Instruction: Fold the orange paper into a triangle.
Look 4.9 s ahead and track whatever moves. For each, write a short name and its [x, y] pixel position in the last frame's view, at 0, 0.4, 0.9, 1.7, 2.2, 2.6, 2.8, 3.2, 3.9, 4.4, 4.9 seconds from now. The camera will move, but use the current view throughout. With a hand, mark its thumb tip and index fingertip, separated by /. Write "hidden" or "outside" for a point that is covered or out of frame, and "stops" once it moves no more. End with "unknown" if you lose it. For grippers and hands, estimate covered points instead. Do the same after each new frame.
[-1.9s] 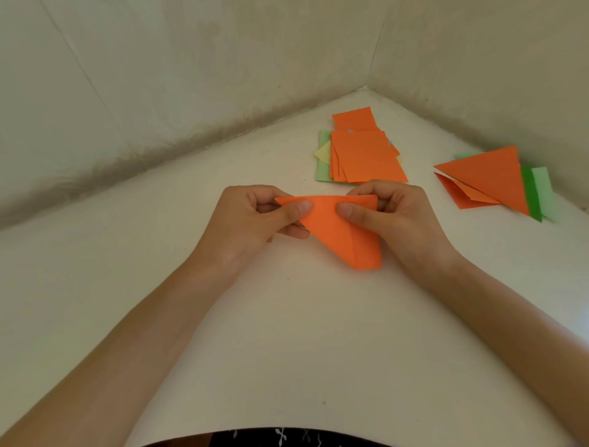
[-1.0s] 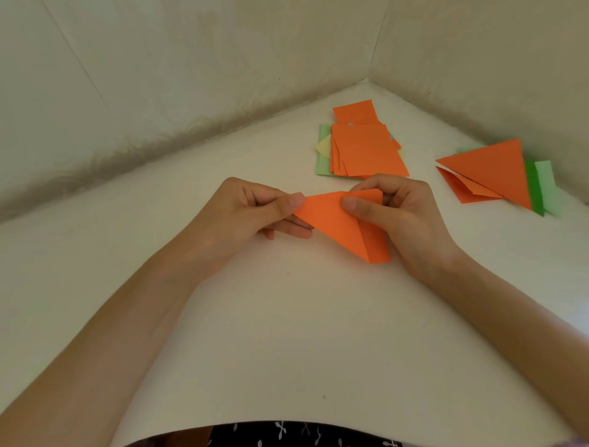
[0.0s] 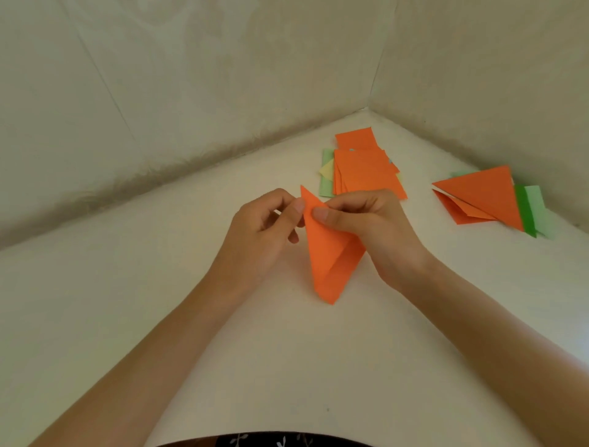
orange paper sheet: [333, 246] [330, 238] [333, 235] [343, 228] [335, 264] [335, 264] [335, 265] [330, 256] [332, 261] [331, 258] [331, 253]
left hand: [305, 200]/[309, 223] [312, 211]/[317, 231] [321, 212]/[310, 242] [320, 239]/[304, 263] [306, 235]/[314, 230] [320, 267]/[322, 267] [326, 273]/[320, 268] [328, 299]/[328, 286] [320, 300]/[326, 296] [308, 295]/[322, 289] [333, 285]/[324, 282]
right hand: [314, 210]/[310, 216] [320, 204]/[318, 215] [325, 197]/[325, 211] [335, 191]/[336, 202] [310, 229]/[311, 236] [317, 230]/[327, 210] [345, 298]/[329, 264] [336, 283]/[328, 274] [343, 290]/[341, 292] [337, 307]/[330, 286] [335, 291]/[332, 280]

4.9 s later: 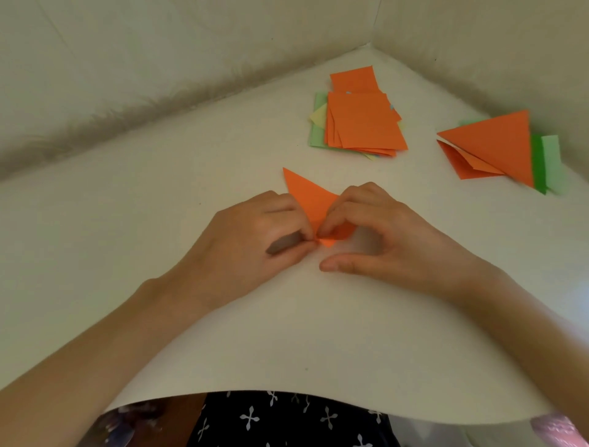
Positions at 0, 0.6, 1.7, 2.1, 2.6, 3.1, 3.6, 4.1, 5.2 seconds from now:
orange paper sheet: [318, 208] [317, 213] [318, 212] [318, 213] [332, 233] [332, 217] [330, 221] [333, 219] [325, 221]
left hand: [319, 243]/[310, 241] [290, 263]/[307, 257] [286, 255]/[312, 258] [285, 253]/[311, 258] [292, 247]/[294, 248] [304, 232]/[296, 235] [303, 231]/[287, 231] [296, 234]/[298, 235] [287, 248]/[285, 248]
right hand: [320, 250]/[319, 239] [320, 247]/[326, 246] [332, 239]/[333, 225] [388, 233]/[327, 241] [327, 264]/[312, 227] [320, 239]/[316, 230] [315, 221]/[335, 218] [347, 229]/[358, 175] [327, 231]/[325, 214]

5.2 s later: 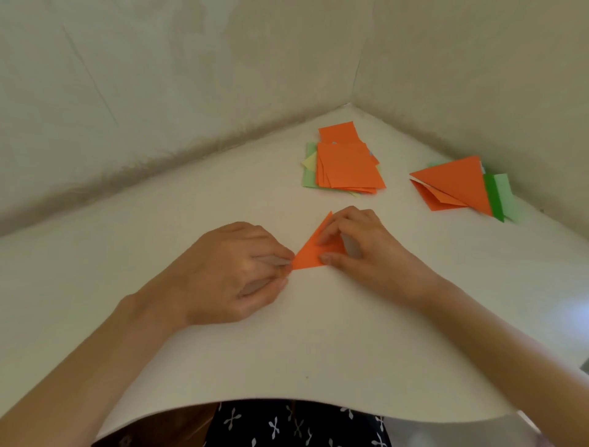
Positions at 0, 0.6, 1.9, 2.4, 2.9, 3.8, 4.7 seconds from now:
orange paper sheet: [318, 248] [305, 227] [297, 199] [325, 208] [329, 215] [330, 226] [335, 247]
left hand: [286, 271]/[284, 272] [297, 235]/[288, 212] [266, 207]/[276, 220] [291, 225]/[308, 224] [295, 232]/[299, 222] [302, 234]/[307, 240] [306, 243]/[305, 254]
right hand: [320, 257]/[318, 243] [313, 251]/[313, 255] [310, 249]/[304, 224] [335, 214]/[342, 221] [339, 214]/[351, 194] [318, 237]/[325, 216] [349, 205]/[337, 220]

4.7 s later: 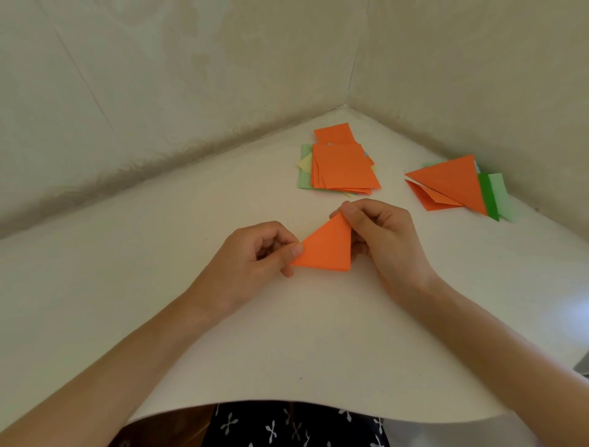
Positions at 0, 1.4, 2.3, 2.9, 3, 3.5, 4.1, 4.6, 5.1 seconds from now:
orange paper sheet: [329, 248] [452, 187] stops
orange paper sheet: [346, 165] [346, 165] [330, 173] [298, 227] [297, 226] [306, 217] [299, 204] [290, 210] [303, 208]
left hand: [300, 244]/[299, 255] [359, 220]/[361, 221] [273, 215]/[277, 215] [287, 257]/[290, 251] [294, 260]/[293, 250] [303, 208]/[290, 217] [314, 196]/[274, 156] [310, 202]/[306, 177] [316, 192]/[306, 183]
right hand: [343, 206]/[331, 220] [437, 208]/[445, 203] [340, 198]/[329, 186] [319, 256]/[312, 251] [322, 250]/[317, 247] [319, 215]/[334, 227] [335, 198]/[336, 203] [327, 205]/[337, 184] [335, 195]/[335, 202]

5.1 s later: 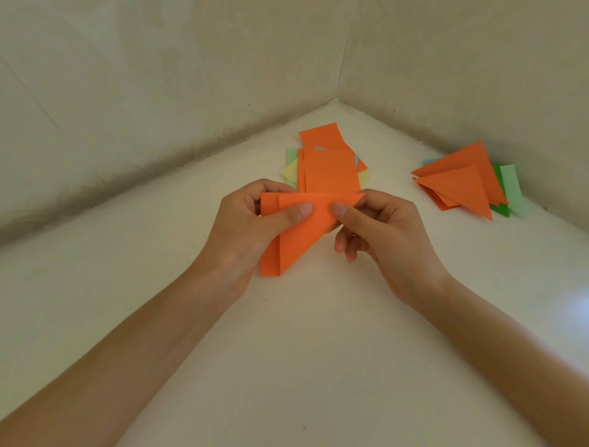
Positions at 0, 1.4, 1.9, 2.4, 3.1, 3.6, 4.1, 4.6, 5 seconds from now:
orange paper sheet: [297, 225] [307, 229] [323, 256] [326, 244] [321, 229] [315, 222] [298, 247] [295, 285] [296, 287]
left hand: [312, 207]/[299, 195] [305, 204]/[303, 202] [319, 218]/[315, 228] [312, 206]/[310, 217] [302, 197]/[302, 208] [291, 190]/[293, 202] [283, 210]/[284, 218] [284, 243]/[275, 224] [283, 242]/[289, 208]
right hand: [333, 207]/[333, 216] [356, 190]/[344, 218] [334, 205]/[334, 232] [328, 208]/[326, 234] [333, 212]/[332, 239] [337, 215]/[340, 241] [340, 210]/[345, 245] [300, 250]/[291, 230] [310, 269]/[304, 242]

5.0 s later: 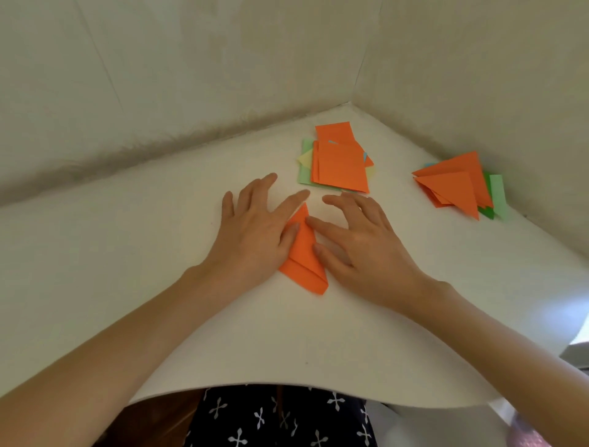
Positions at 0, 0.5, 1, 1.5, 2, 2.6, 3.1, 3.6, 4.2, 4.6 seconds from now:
orange paper sheet: [305, 254] [306, 254] [304, 252] [299, 230] [299, 227] stops
left hand: [297, 215]/[303, 188] [298, 221]/[303, 195] [297, 222]/[303, 196] [298, 262]/[306, 259] [299, 263]/[307, 263] [299, 267]/[308, 266] [290, 274]/[316, 266] [292, 272]/[315, 264] [290, 269]/[311, 264] [285, 271]/[308, 265]
right hand: [318, 241]/[313, 220] [327, 257]/[317, 236] [322, 292]/[330, 279] [324, 258]/[325, 258] [315, 262]/[321, 261] [340, 249]/[329, 242] [330, 256]/[324, 255] [329, 254]/[324, 255] [317, 258]/[321, 251] [317, 256]/[317, 247]

